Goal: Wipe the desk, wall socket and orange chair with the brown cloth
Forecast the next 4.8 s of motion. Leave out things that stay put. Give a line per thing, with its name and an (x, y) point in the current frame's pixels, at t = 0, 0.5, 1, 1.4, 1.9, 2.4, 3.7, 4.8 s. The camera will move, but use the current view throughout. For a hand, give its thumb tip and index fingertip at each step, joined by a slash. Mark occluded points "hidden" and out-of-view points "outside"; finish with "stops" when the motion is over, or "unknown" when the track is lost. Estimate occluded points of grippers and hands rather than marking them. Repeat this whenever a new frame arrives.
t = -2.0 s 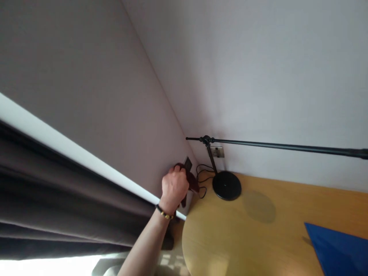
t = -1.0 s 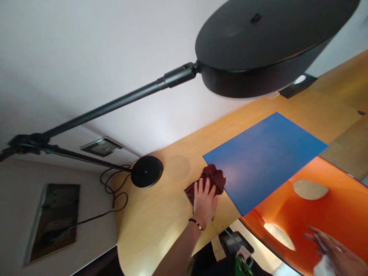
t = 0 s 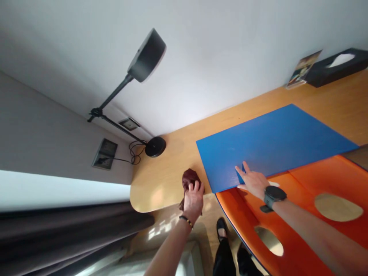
brown cloth: (189, 184) (193, 180) (195, 174) (193, 179) (195, 175) (193, 180) (176, 183) (169, 191)
left hand: (195, 194)/(200, 183) (198, 189)/(203, 183) (201, 180)/(203, 180) (200, 180)/(202, 180) (200, 176)/(202, 177) (201, 179)/(202, 180) (185, 188)/(187, 184) (174, 195)/(177, 188)

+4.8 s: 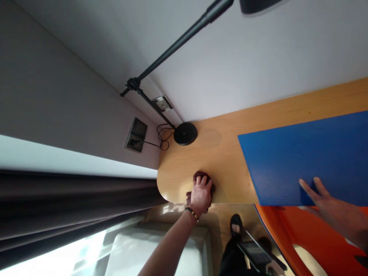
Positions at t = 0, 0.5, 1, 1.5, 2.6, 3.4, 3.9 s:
brown cloth: (201, 186) (201, 187) (201, 184) (201, 188) (281, 172) outside (317, 183)
crumpled white tissue: (351, 242) (353, 246) (351, 245) (349, 244) (317, 205) outside outside
left hand: (206, 192)/(209, 184) (207, 187)/(212, 181) (207, 187)/(211, 181) (207, 190)/(213, 183) (271, 153)/(275, 147) outside (318, 199)/(307, 183)
right hand: (306, 198)/(303, 183) (304, 198)/(302, 183) (306, 197)/(302, 183) (304, 197)/(301, 182) (298, 195)/(295, 174) outside outside

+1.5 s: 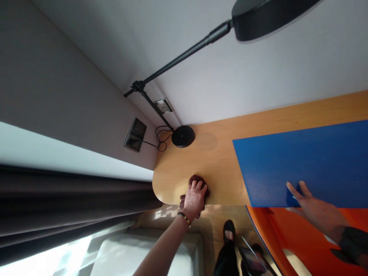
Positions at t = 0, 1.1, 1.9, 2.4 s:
brown cloth: (196, 189) (271, 173) outside (302, 184)
crumpled white tissue: (331, 240) (303, 205) outside outside
left hand: (202, 190)/(208, 184) (262, 155)/(265, 150) outside (304, 198)/(294, 184)
right hand: (292, 197)/(289, 183) (287, 195)/(284, 175) outside outside

